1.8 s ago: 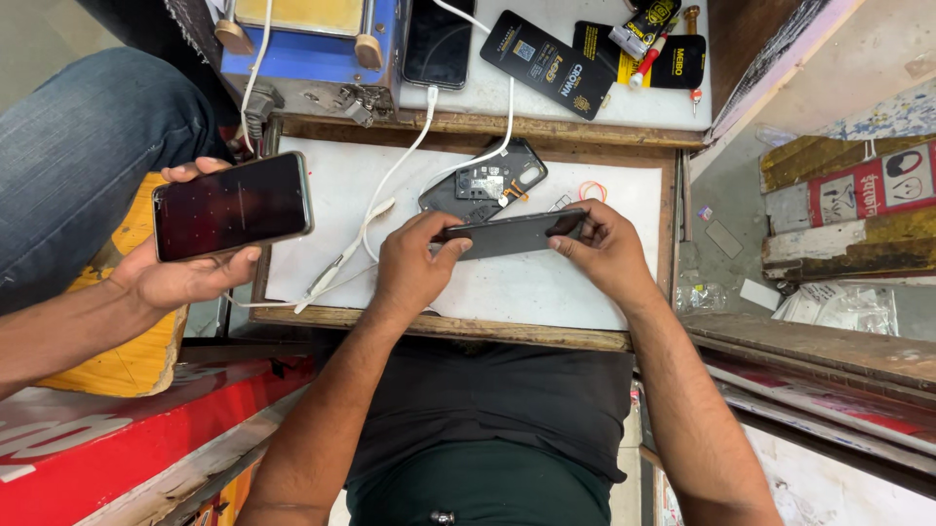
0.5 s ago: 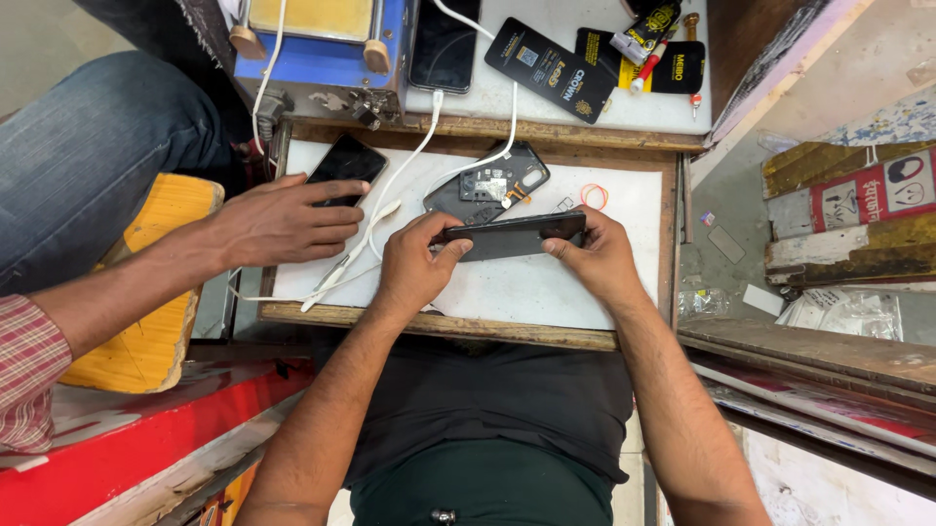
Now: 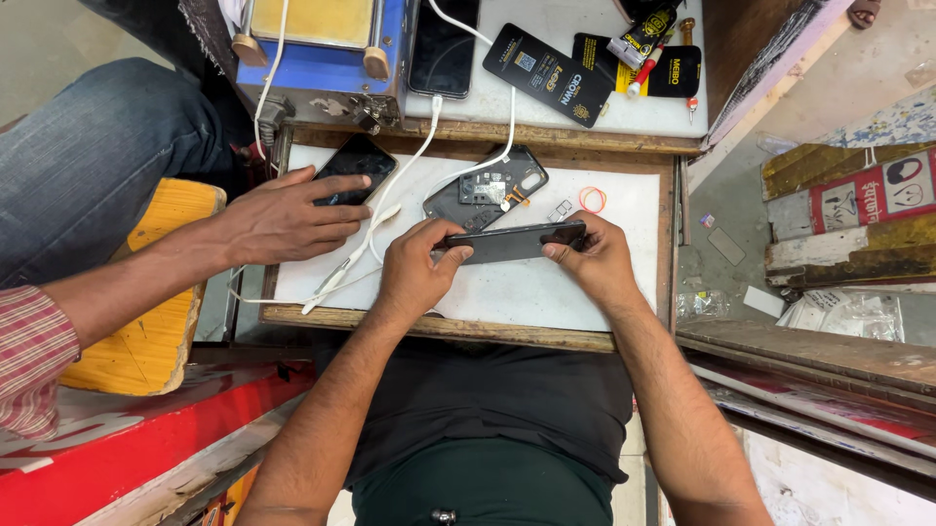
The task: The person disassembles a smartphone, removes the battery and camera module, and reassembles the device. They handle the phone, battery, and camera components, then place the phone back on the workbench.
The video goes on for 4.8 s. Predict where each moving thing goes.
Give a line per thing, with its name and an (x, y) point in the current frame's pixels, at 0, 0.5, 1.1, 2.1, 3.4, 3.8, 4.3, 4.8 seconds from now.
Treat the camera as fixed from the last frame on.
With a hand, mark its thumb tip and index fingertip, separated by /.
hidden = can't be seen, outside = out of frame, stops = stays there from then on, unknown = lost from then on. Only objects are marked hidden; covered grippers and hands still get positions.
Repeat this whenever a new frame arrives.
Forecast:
opened smartphone with exposed battery: (510, 243) (510, 250) (518, 271) (519, 266) (520, 272) stops
white charging cable: (246, 300) (246, 300) (246, 300) (263, 204) (189, 224) (318, 212) (287, 77) (287, 77)
left hand: (470, 249)/(461, 235) (470, 261)/(462, 248) (464, 316)/(471, 289) (313, 256)/(309, 241) (172, 243)/(135, 218) (406, 260)/(394, 229) (487, 313)/(488, 254) (477, 224)/(480, 192)
right hand: (535, 244)/(546, 236) (547, 250)/(553, 232) (582, 298)/(557, 278) (464, 320)/(461, 277) (588, 192)/(583, 176) (615, 255)/(614, 240) (578, 298)/(588, 250) (595, 251)/(591, 237)

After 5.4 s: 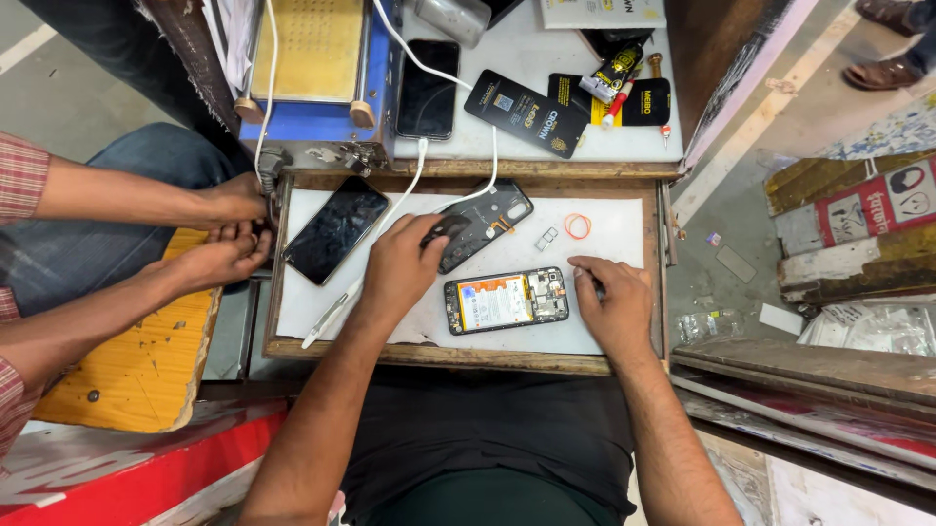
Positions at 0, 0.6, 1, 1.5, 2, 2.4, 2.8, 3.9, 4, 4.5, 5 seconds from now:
black plastic camera and motherboard cover: (449, 229) (437, 279) (416, 295) stops
small sensor with orange flex cable: (499, 226) (499, 226) (499, 226) (500, 226) (487, 240) (540, 301) (536, 290) (527, 287) (532, 287) (550, 285) (530, 295)
left hand: (445, 238)/(442, 213) (428, 287)/(432, 257) (412, 287)/(406, 263) (495, 234)/(501, 217) (486, 245)/(472, 229) (532, 302)/(538, 300) (536, 303)/(536, 283) (525, 272)/(536, 263) (532, 275)/(541, 263) (547, 291)/(548, 291) (526, 284)/(526, 283)
right hand: (577, 272)/(572, 263) (574, 277)/(567, 267) (574, 277)/(569, 268) (577, 277)/(572, 269) (578, 275)/(572, 267) (555, 303)/(556, 291) (557, 302)/(558, 296) (559, 286)/(559, 276) (556, 289)/(556, 275) (575, 272)/(572, 270) (566, 284)/(562, 288)

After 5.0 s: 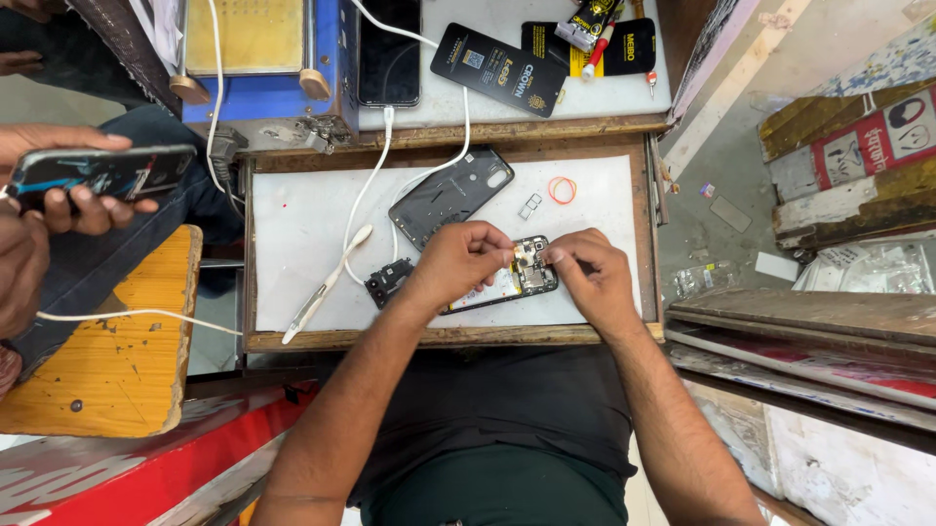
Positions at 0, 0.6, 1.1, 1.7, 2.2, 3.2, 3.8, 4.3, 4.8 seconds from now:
opened smartphone with exposed battery: (499, 279) (507, 275) (513, 272) (487, 264) stops
left hand: (511, 255)/(511, 254) (515, 248)/(506, 238) (517, 249)/(505, 238) (510, 295)/(507, 259) (509, 294)/(502, 254) (521, 290)/(501, 251) (515, 298)/(499, 252) (440, 287)/(425, 242) (414, 290)/(406, 244)
right hand: (552, 253)/(548, 257) (546, 258)/(533, 240) (553, 265)/(527, 240) (558, 260)/(529, 236) (555, 259)/(527, 234) (548, 264)/(521, 239) (542, 264)/(515, 238) (544, 265)/(520, 240) (576, 273)/(572, 250)

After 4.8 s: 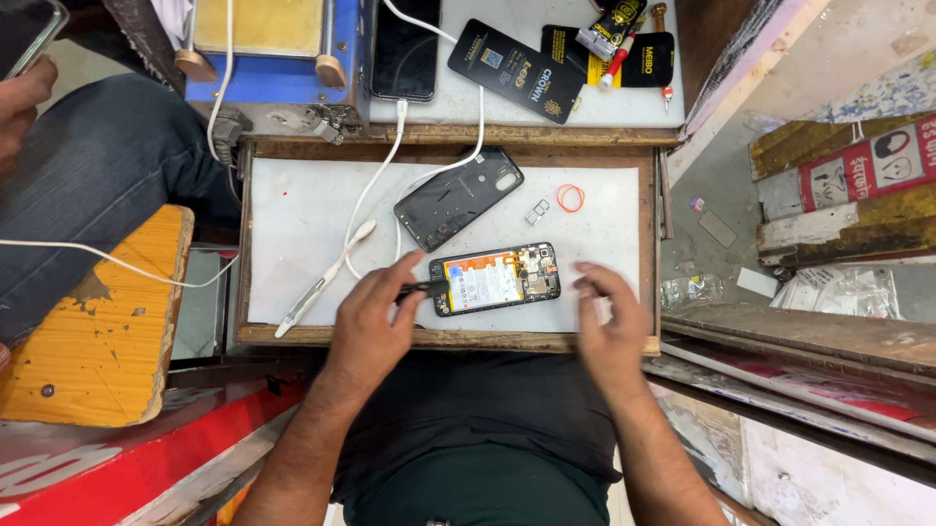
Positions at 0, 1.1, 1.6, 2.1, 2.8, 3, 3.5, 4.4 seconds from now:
black plastic camera and motherboard cover: (415, 291) (564, 272) (539, 264) (535, 270) (540, 271) (542, 272) (550, 275) (551, 275)
left hand: (421, 295)/(418, 249) (522, 268)/(520, 261) (511, 263)/(514, 259) (513, 261)/(520, 241) (525, 252)/(535, 242) (527, 249)/(535, 237) (522, 260)/(525, 252) (515, 251)/(513, 256)
right hand: (584, 287)/(583, 265) (580, 290)/(580, 259) (547, 282)/(553, 247) (536, 304)/(551, 255) (543, 302)/(565, 245) (548, 298)/(559, 254) (557, 291)/(563, 265) (556, 293)/(563, 268)

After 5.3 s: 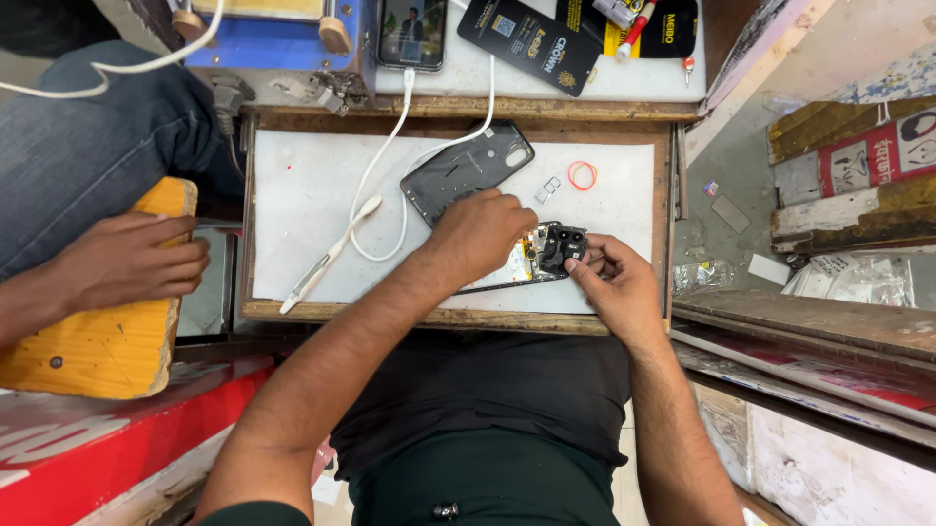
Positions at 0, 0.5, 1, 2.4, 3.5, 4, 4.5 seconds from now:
small sensor with orange flex cable: (528, 245) (530, 245) (530, 244) (543, 244) (541, 256) (540, 269) (542, 269)
left hand: (519, 230)/(525, 231) (523, 222)/(526, 230) (528, 232)/(530, 219) (542, 233)/(539, 232) (542, 250)/(547, 244) (542, 256)/(532, 259) (540, 258)/(533, 261)
right hand: (569, 266)/(575, 244) (571, 265)/(577, 245) (574, 265)/(578, 245) (584, 259)/(581, 249) (580, 272)/(579, 261) (578, 269)/(569, 265) (579, 268)/(569, 263)

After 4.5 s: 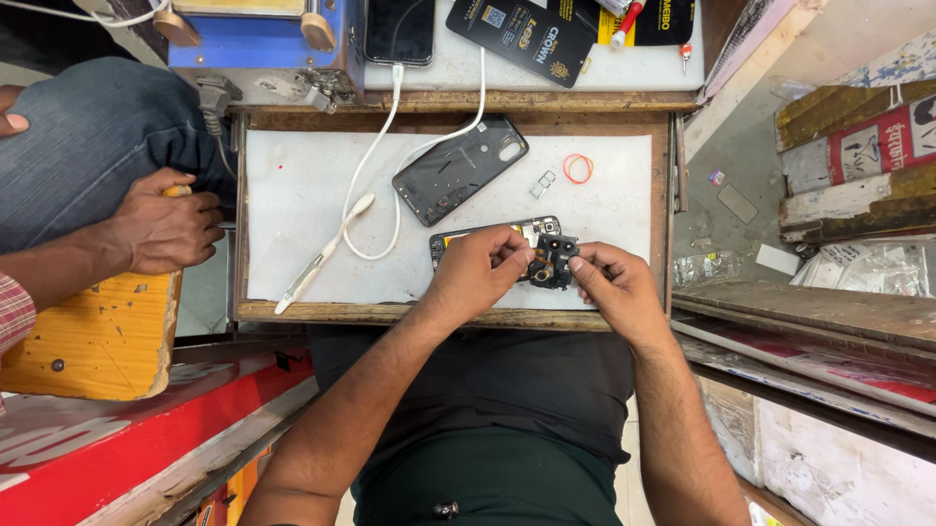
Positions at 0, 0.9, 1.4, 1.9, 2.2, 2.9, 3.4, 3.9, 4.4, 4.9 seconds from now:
black plastic camera and motherboard cover: (553, 262) (557, 270) (561, 260) (568, 260) (567, 262) (561, 261) (560, 254) (561, 248) (571, 243) (553, 255)
small sensor with orange flex cable: (535, 266) (537, 261) (533, 256) (535, 258) (545, 261) (545, 264) (534, 250) (540, 242) (551, 243) (535, 250)
left hand: (532, 254)/(526, 258) (544, 262)/(529, 246) (534, 269)/(537, 244) (539, 283)/(546, 241) (538, 274)/(539, 263) (532, 266)/(533, 259) (526, 255)/(542, 225) (532, 257)/(537, 234) (540, 245)/(543, 240) (526, 244)/(525, 242)
right hand: (573, 264)/(564, 258) (577, 267)/(566, 264) (582, 255)/(567, 256) (590, 251)/(574, 252) (589, 252)/(574, 254) (582, 257)/(571, 255) (582, 255)/(574, 255) (571, 264)/(576, 254) (569, 262)/(584, 238) (572, 256)/(565, 238)

